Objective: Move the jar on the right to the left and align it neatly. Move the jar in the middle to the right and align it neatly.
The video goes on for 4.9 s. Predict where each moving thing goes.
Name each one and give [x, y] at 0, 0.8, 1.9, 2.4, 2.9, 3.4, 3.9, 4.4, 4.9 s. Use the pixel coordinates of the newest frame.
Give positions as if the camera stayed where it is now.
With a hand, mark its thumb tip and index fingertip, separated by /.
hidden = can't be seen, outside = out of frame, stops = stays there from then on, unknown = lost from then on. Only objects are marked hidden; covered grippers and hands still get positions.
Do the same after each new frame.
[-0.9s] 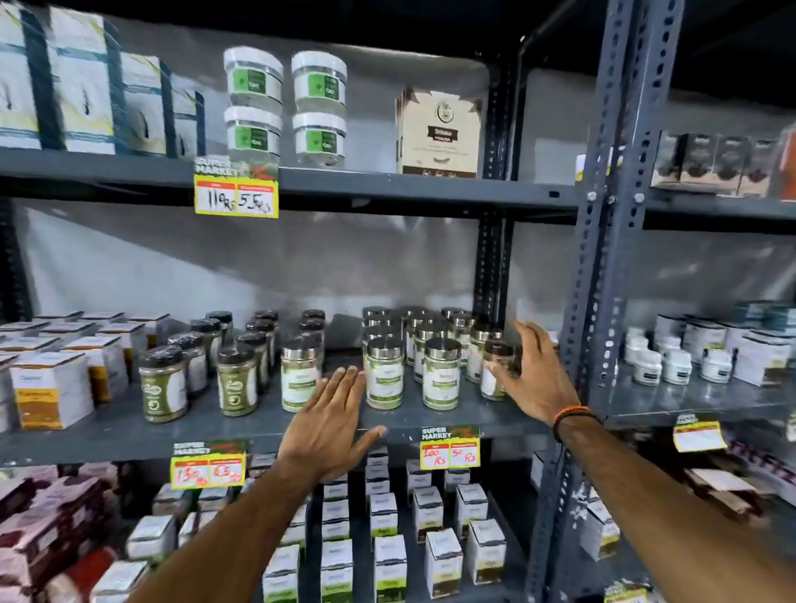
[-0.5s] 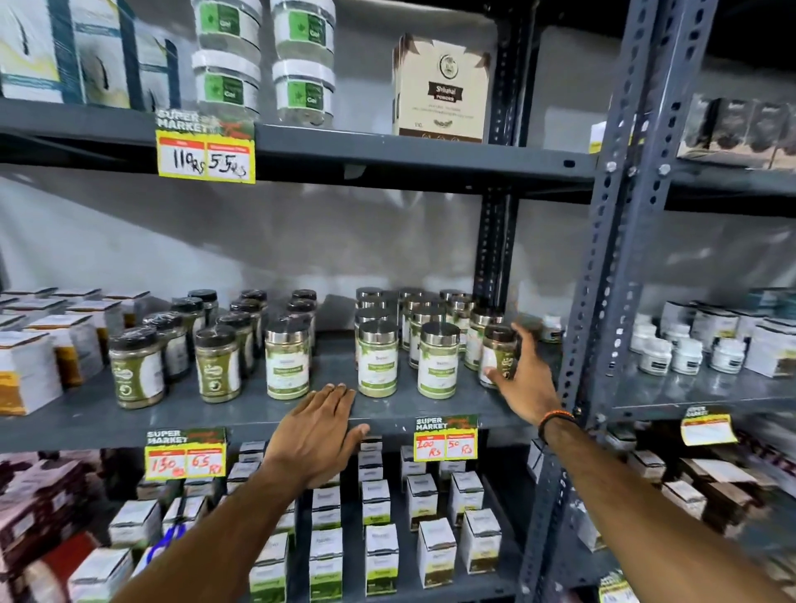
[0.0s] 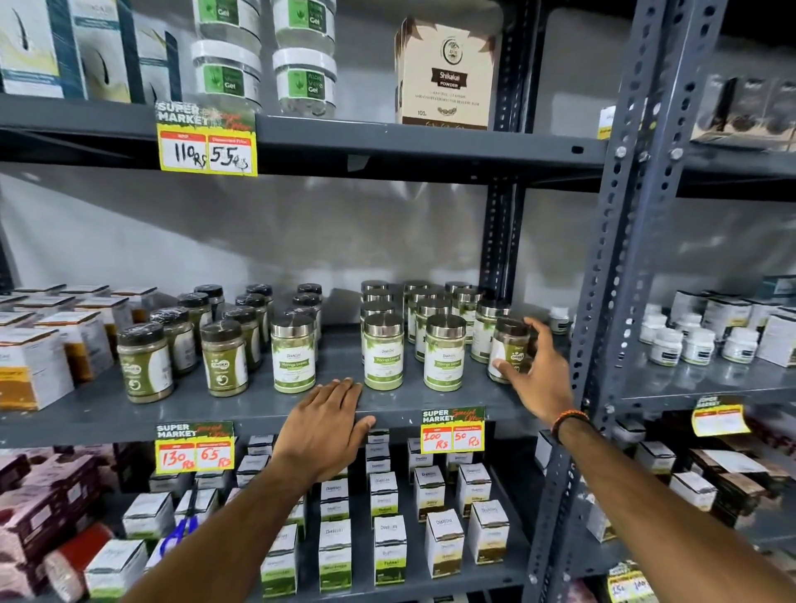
small green jar with dark lid: [509, 349] [342, 331] [251, 370] stops
silver-lidded jar with white and green label: [294, 354] [294, 354] [294, 354] [294, 354] [295, 347] [345, 303] [520, 318] [507, 354] [507, 351]
left hand: [369, 415]/[354, 387] [258, 394]/[256, 358] [134, 415]/[119, 392] [134, 416]/[120, 388] [133, 415]/[119, 387] [176, 333]/[149, 298] [374, 388]/[339, 360] [372, 404]/[350, 375] [372, 404]/[347, 375]
right hand: [498, 367]/[525, 321] [329, 353]/[359, 290] [233, 394]/[271, 328] [280, 366]/[310, 310] [284, 374]/[315, 312] [333, 333]/[374, 258] [505, 345]/[548, 279] [497, 377]/[530, 321] [487, 385]/[507, 369]

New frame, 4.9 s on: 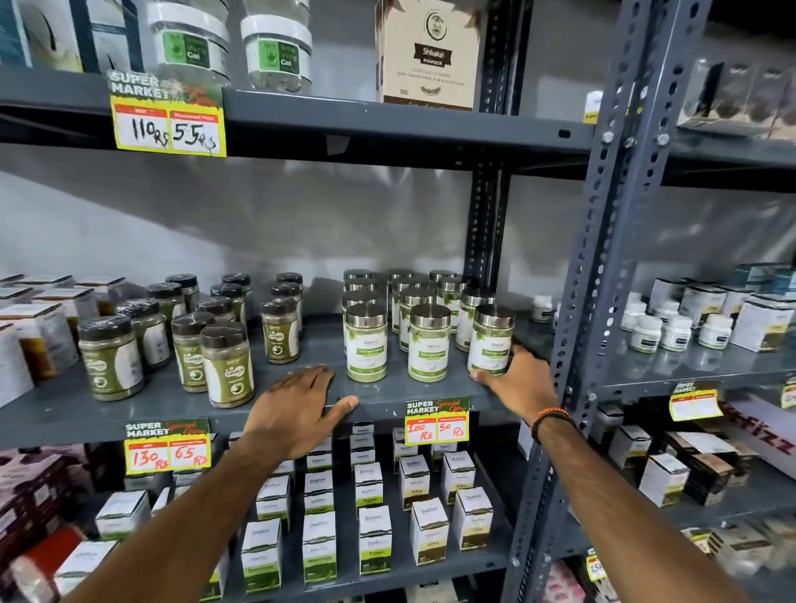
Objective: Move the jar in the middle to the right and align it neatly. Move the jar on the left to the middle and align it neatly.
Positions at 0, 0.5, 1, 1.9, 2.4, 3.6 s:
small green jar with dark lid: [228, 364] [228, 364] [228, 364] [228, 364] [229, 362] [274, 348]
left hand: [355, 396]/[329, 367] [354, 397]/[328, 371] [355, 396]/[326, 369] [132, 336]/[109, 289] [87, 394]/[66, 365] [86, 401]/[85, 381]
right hand: [472, 375]/[492, 358] [471, 370]/[491, 356] [475, 373]/[495, 360] [227, 369]/[278, 321] [203, 395]/[239, 356] [243, 381]/[283, 372]

